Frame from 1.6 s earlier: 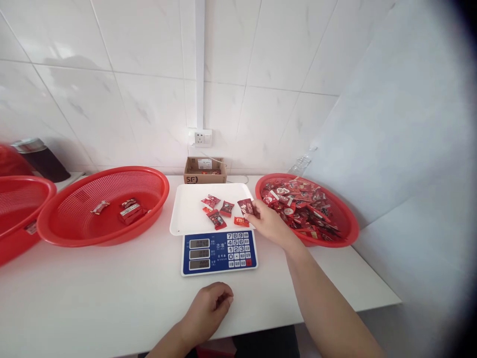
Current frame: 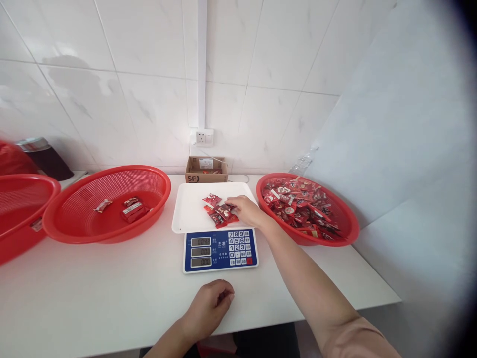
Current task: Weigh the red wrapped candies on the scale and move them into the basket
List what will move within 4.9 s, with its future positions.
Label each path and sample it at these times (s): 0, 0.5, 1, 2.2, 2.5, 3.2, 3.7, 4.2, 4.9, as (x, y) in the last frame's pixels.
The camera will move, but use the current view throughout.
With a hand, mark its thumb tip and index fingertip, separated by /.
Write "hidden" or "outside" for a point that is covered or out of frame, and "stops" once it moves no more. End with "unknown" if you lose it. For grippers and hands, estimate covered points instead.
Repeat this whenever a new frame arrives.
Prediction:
small red wrapped candy: (212, 200) (212, 200) (212, 200) (212, 200) (212, 200) (212, 200) (212, 200) (212, 200) (219, 191)
dark red wrapped candy: (227, 209) (233, 206) (232, 213) (271, 226) (249, 207) (226, 202) (226, 202) (226, 202) hidden
left hand: (232, 294)/(235, 299) (232, 294)/(235, 300) (232, 293)/(235, 299) (231, 294)/(235, 299) (232, 294)/(235, 299) (232, 294)/(235, 299) (232, 295)/(236, 299) (224, 226)/(224, 216) (220, 197)/(217, 191)
right hand: (234, 209)/(223, 205) (240, 206)/(233, 203) (238, 214)/(229, 212) (272, 221)/(268, 221) (249, 211)/(247, 203) (251, 216)/(245, 208) (266, 246)/(264, 241) stops

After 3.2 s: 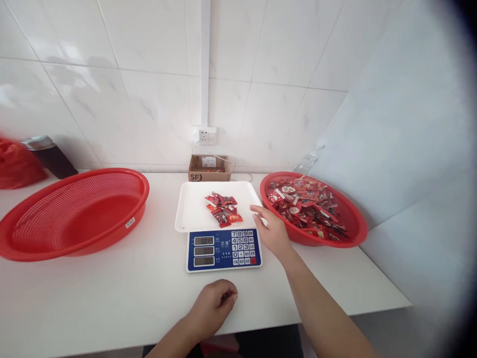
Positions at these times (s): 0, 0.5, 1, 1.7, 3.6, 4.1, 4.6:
small red wrapped candy: (214, 199) (214, 199) (214, 199) (222, 189) hidden hidden hidden
left hand: (235, 294)/(238, 299) (235, 295)/(239, 300) (227, 225)/(227, 215) (222, 195)/(220, 189) unknown
right hand: (255, 216)/(249, 207) (270, 246)/(268, 240) (268, 247)/(265, 241) (268, 248)/(264, 242) (272, 247)/(266, 243) (321, 213)/(320, 205) (345, 190)/(338, 187)

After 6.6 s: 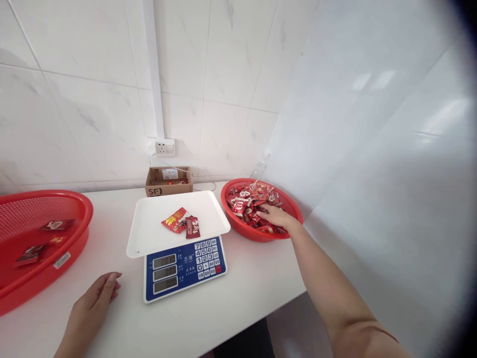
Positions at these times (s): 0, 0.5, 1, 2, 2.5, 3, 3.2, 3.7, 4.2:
bunch of red and white candies: hidden (260, 212) (259, 183) (207, 194) (207, 199) (201, 213) (198, 218) stops
right hand: (257, 213)/(255, 208) (259, 218)/(258, 213) (259, 186)/(258, 183) (210, 192)/(213, 192) (209, 194)/(211, 194) (199, 216)/(200, 213) (207, 212)/(210, 202) (234, 217)/(231, 215) (249, 207)/(251, 199)

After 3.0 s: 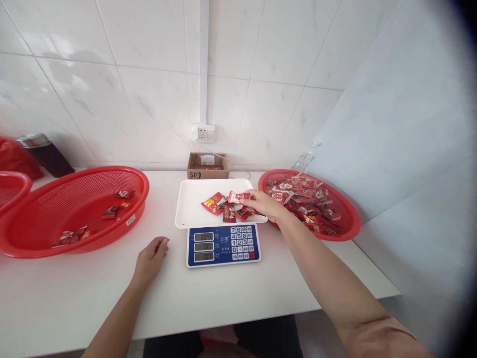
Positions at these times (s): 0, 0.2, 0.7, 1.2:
right hand: (238, 200)/(239, 198) (246, 198)/(249, 188) (276, 206)/(272, 204) (296, 198)/(296, 190)

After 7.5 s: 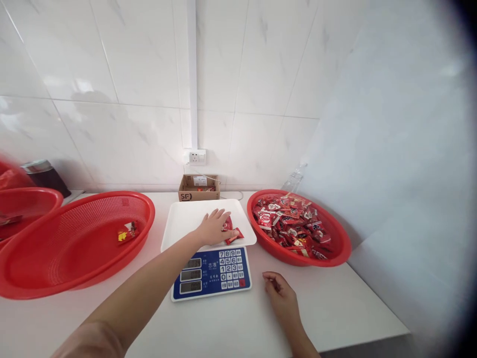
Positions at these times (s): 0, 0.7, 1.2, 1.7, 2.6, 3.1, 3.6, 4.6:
bunch of red and white candies: (228, 226) (221, 218) (139, 194) hidden hidden hidden hidden hidden
red candy with round white logo: hidden hidden hidden (294, 232) (198, 231) stops
dark red candy with white logo: hidden hidden hidden hidden (223, 214) (221, 228) stops
red wrapped candy: hidden hidden hidden hidden hidden hidden (314, 218) (210, 229)
left hand: (238, 235)/(232, 215) (228, 218)/(221, 220) (148, 193)/(139, 195) (158, 274)/(153, 265) (149, 260)/(152, 261) (146, 258)/(150, 260) (148, 258)/(151, 260) (151, 258)/(154, 260)
right hand: (267, 279)/(264, 277) (266, 279)/(262, 277) (266, 279)/(263, 276) (287, 234)/(285, 225) (225, 206)/(226, 218) (281, 212)/(281, 202) (310, 216)/(311, 220) (288, 224)/(287, 213)

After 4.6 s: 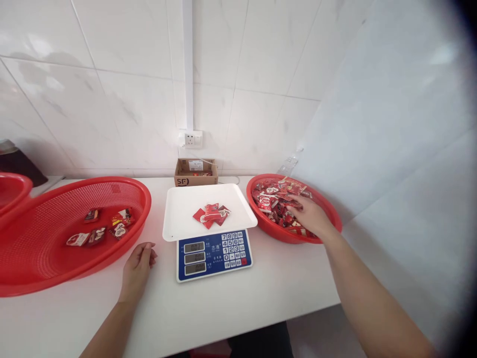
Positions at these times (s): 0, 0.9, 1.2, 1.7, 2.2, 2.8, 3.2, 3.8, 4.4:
red wrapped candy: hidden hidden hidden (300, 212) (230, 223) stops
red wrapped candy: hidden hidden hidden hidden hidden hidden (282, 211) (301, 195) (262, 210)
right hand: (288, 206)/(286, 196) (312, 208)/(307, 203) (302, 208)/(298, 205) (296, 212)/(300, 210) (243, 217)/(239, 199) (281, 217)/(284, 207) (278, 212)/(281, 213) (299, 197)/(295, 197) (265, 200)/(261, 204)

